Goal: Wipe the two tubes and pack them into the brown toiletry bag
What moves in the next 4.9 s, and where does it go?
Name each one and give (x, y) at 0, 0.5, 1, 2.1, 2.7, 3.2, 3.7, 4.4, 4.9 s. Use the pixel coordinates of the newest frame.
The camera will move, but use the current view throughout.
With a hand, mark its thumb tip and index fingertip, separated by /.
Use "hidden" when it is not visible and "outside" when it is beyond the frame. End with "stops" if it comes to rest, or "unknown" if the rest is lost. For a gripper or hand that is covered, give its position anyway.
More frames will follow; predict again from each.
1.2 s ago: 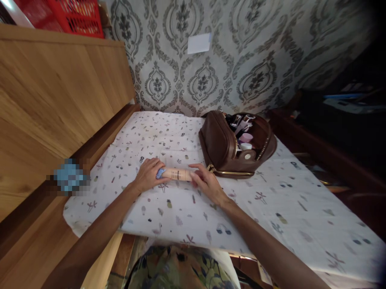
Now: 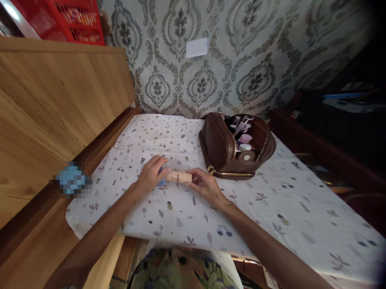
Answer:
peach cosmetic tube: (174, 177) (172, 177) (162, 176) (165, 178) (180, 171) (190, 190) (195, 203) (191, 197) (188, 187)
blue cloth: (162, 177) (160, 174) (190, 186) (184, 182) (158, 185) (172, 178) (179, 184) (168, 177) (182, 184)
left hand: (170, 167)/(172, 164) (166, 181)/(168, 165) (195, 188)/(194, 175) (186, 186)/(186, 170) (164, 175)/(155, 180) (172, 167)/(174, 168) (181, 160)/(176, 171) (167, 152)/(164, 166) (185, 169)/(185, 161)
right hand: (185, 182)/(185, 174) (185, 182)/(186, 175) (185, 183)/(187, 180) (185, 177)/(189, 176) (192, 174)/(190, 167) (195, 169)/(189, 173) (184, 191)/(182, 185) (184, 186)/(178, 188) (185, 184)/(182, 179)

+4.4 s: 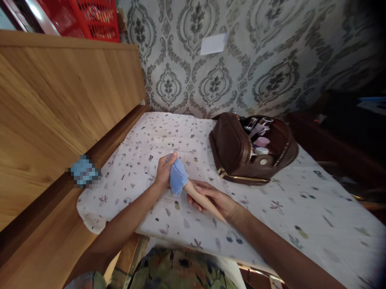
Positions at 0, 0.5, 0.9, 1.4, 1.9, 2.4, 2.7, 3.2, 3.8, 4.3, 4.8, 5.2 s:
peach cosmetic tube: (200, 198) (197, 188) (182, 180) (186, 188) (197, 182) (194, 175) (189, 169) stops
blue cloth: (177, 177) (192, 185) (189, 176) (199, 183) (193, 193) (172, 191) (163, 179) (161, 174) stops
left hand: (177, 151)/(173, 165) (197, 169)/(195, 161) (191, 153)/(193, 161) (202, 164)/(201, 164) (207, 195)/(197, 177) (184, 193)/(182, 177) (170, 168)/(169, 165) (167, 161)/(162, 164) stops
right hand: (194, 187)/(186, 188) (195, 185)/(190, 179) (197, 177)/(194, 179) (199, 172)/(199, 170) (201, 172)/(200, 170) (210, 166)/(208, 163) (210, 166)/(207, 162) (204, 172)/(203, 162) (208, 167)/(205, 166) (212, 166)/(207, 164) (204, 175)/(203, 164) (206, 169)/(203, 166)

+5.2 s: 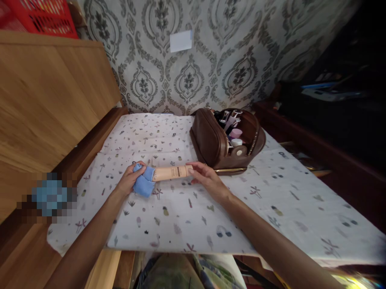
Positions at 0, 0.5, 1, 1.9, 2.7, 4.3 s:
blue cloth: (144, 181) (144, 182) (144, 182) (144, 184) (186, 179) (138, 183)
left hand: (147, 167)/(143, 169) (147, 167)/(145, 170) (147, 167)/(145, 171) (148, 169)/(145, 172) (190, 181)/(194, 168) (133, 183)/(141, 178)

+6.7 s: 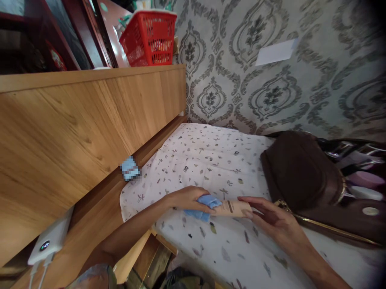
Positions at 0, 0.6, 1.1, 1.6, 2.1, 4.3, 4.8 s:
peach cosmetic tube: (226, 209) (226, 209) (231, 194) (235, 193) (257, 179) (243, 195) (238, 196)
blue cloth: (204, 207) (201, 199) (204, 180) (208, 159) (251, 197) (229, 186) (220, 179)
left hand: (216, 216)/(209, 208) (211, 194)/(204, 198) (212, 175)/(209, 175) (209, 147)/(211, 153) (260, 184)/(259, 189) (228, 161)/(241, 174) (219, 157)/(218, 169)
right hand: (245, 210)/(239, 201) (248, 206)/(239, 201) (260, 200)/(253, 196) (242, 211)/(234, 202) (257, 199)/(248, 194) (244, 209)/(234, 211) (241, 208)/(234, 204)

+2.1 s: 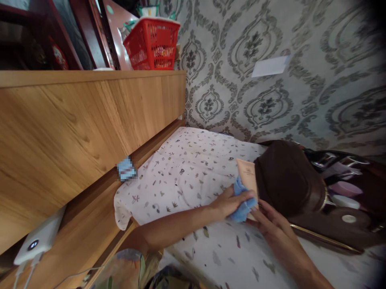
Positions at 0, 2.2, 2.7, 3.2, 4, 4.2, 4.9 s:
peach cosmetic tube: (249, 185) (235, 199) (231, 200) (248, 187) (300, 208) (300, 204) (273, 194)
blue cloth: (243, 201) (222, 190) (214, 183) (240, 209) (237, 205) (234, 203) (259, 206)
left hand: (252, 190)/(251, 195) (223, 166)/(234, 179) (214, 162)/(213, 173) (257, 196)/(253, 205) (244, 185)/(234, 198) (241, 182)/(238, 198) (284, 195)/(265, 191)
right hand: (248, 204)/(241, 199) (235, 212)/(226, 215) (233, 212)/(226, 208) (244, 206)/(239, 198) (258, 200)/(256, 206) (257, 202)/(252, 198) (271, 222)/(281, 222)

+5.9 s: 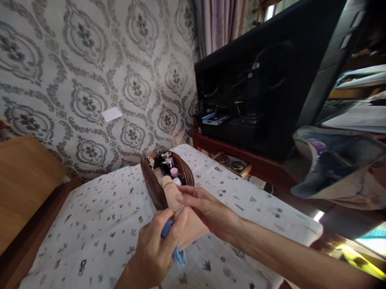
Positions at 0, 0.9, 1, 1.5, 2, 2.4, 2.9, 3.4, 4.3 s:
peach cosmetic tube: (180, 210) (182, 189) (178, 183) (169, 176) (169, 179) (168, 178) (164, 176) stops
blue cloth: (175, 247) (174, 218) (175, 217) (175, 217) (175, 217) (174, 216) (173, 217) (166, 220) (128, 211)
left hand: (165, 231)/(184, 210) (159, 212)/(174, 194) (158, 212)/(174, 194) (160, 211)/(174, 194) (158, 213)/(174, 195) (158, 213)/(174, 195) (158, 213)/(174, 197) (157, 207)/(169, 190) (151, 155)/(153, 153)
right hand: (175, 195)/(171, 193) (174, 182)/(169, 173) (172, 178)/(167, 171) (164, 170)/(163, 166) (164, 171)/(164, 174) (171, 177)/(169, 178) (170, 175)/(165, 174) (171, 180)/(165, 174) (171, 180)/(163, 172)

